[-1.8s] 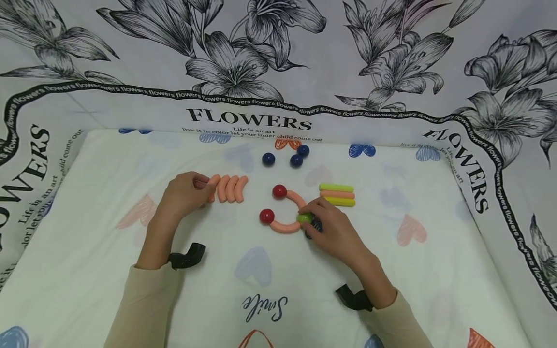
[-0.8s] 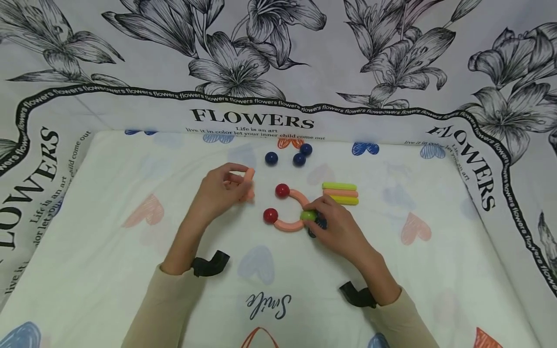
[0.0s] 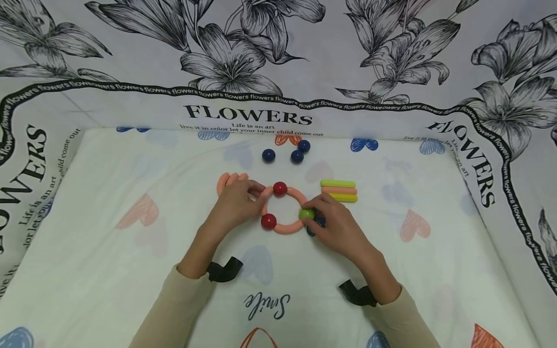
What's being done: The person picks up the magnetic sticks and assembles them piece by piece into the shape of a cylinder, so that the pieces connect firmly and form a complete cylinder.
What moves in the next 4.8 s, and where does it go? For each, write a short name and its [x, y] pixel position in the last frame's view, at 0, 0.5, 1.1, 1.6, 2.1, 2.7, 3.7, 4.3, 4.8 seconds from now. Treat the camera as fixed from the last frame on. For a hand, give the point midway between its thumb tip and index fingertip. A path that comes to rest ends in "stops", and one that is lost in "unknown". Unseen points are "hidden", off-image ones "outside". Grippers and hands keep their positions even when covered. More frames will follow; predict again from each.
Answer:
straight yellow magnetic stick: [342, 197] [342, 197] [342, 197] [342, 197] [342, 197] [342, 197] [333, 202] [308, 197] [271, 209]
left hand: [261, 193] [264, 196] [266, 194] [265, 193] [267, 198] [263, 219] stops
right hand: [296, 217] [297, 217] [297, 220] [295, 220] [295, 220] [319, 204] [329, 203] [302, 199] [265, 212]

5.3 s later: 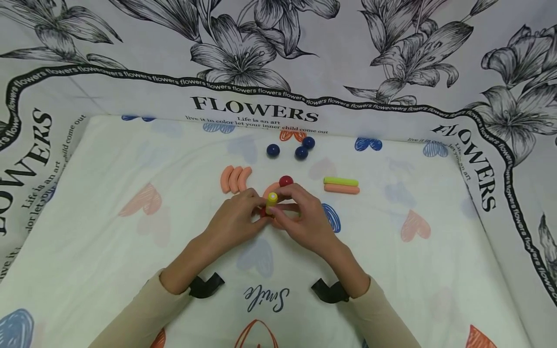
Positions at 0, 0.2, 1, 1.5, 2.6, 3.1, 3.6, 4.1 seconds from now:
straight peach magnetic stick: [341, 189] [341, 189] [341, 189] [341, 189] [337, 188] [336, 191] [331, 187] [305, 167]
right hand: [262, 205] [261, 207] [262, 208] [295, 192] [331, 192] [328, 193] [324, 187] [295, 167]

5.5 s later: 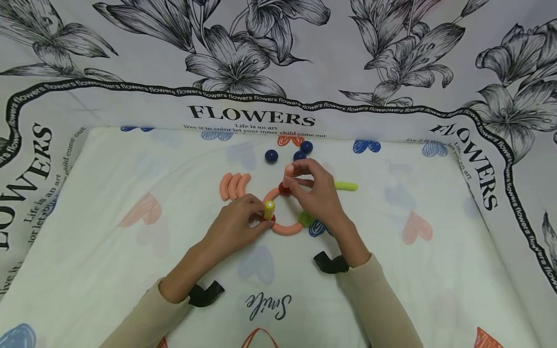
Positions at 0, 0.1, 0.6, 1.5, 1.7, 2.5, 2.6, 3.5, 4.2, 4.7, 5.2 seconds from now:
straight lime green magnetic stick: [345, 186] [345, 186] [345, 186] [337, 185] [337, 187] [321, 185] [318, 192] [312, 207] stops
right hand: [281, 175] [283, 174] [312, 175] [329, 186] [330, 186] [315, 184] [312, 191] [304, 207] [304, 208] [302, 210] [323, 174]

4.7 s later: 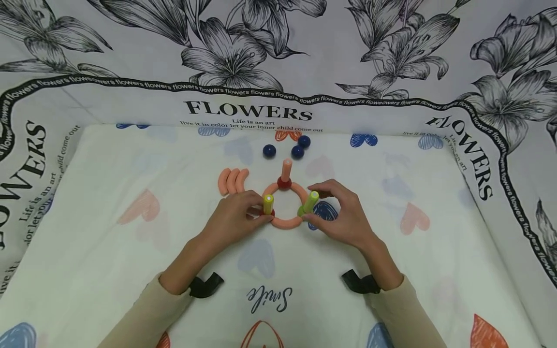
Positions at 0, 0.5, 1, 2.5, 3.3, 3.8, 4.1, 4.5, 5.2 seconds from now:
dark blue magnetic ball: [298, 152] [298, 152] [298, 152] [301, 161] [301, 155] [294, 172] [278, 185] [269, 195] [269, 195]
right hand: [301, 204] [321, 168] [299, 150] [291, 164] [294, 158] [286, 178] [269, 193] [261, 204] [261, 203]

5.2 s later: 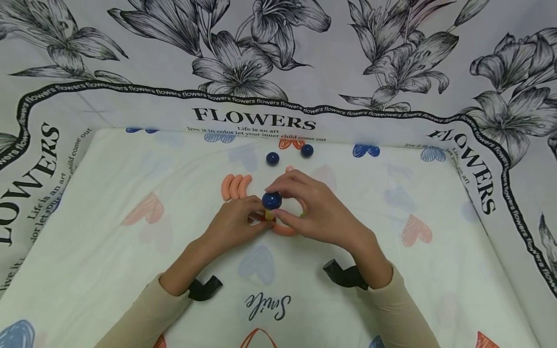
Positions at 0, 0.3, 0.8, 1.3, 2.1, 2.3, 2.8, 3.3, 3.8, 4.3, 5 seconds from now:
dark blue magnetic ball: [272, 159] [272, 159] [272, 159] [272, 159] [272, 159] [272, 159] [274, 157] [278, 160] [286, 160] [303, 156] [297, 160]
right hand: [264, 207] [268, 198] [285, 180] [297, 162] [276, 155] [269, 157] [265, 159] [269, 162] [277, 163] [295, 158] [289, 165]

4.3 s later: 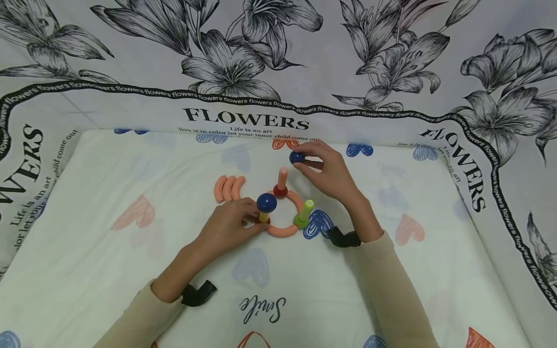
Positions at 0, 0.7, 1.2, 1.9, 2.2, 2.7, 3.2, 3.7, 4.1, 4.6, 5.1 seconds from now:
dark blue magnetic ball: [297, 157] [290, 161] [286, 167] stops
left hand: [260, 225] [261, 225] [261, 225] [261, 226] [260, 226] [260, 226] [260, 226] [260, 227] [251, 221] [226, 185] [212, 186]
right hand: [288, 159] [282, 166] [278, 171] [278, 170] [286, 167] [311, 189] [298, 219] stops

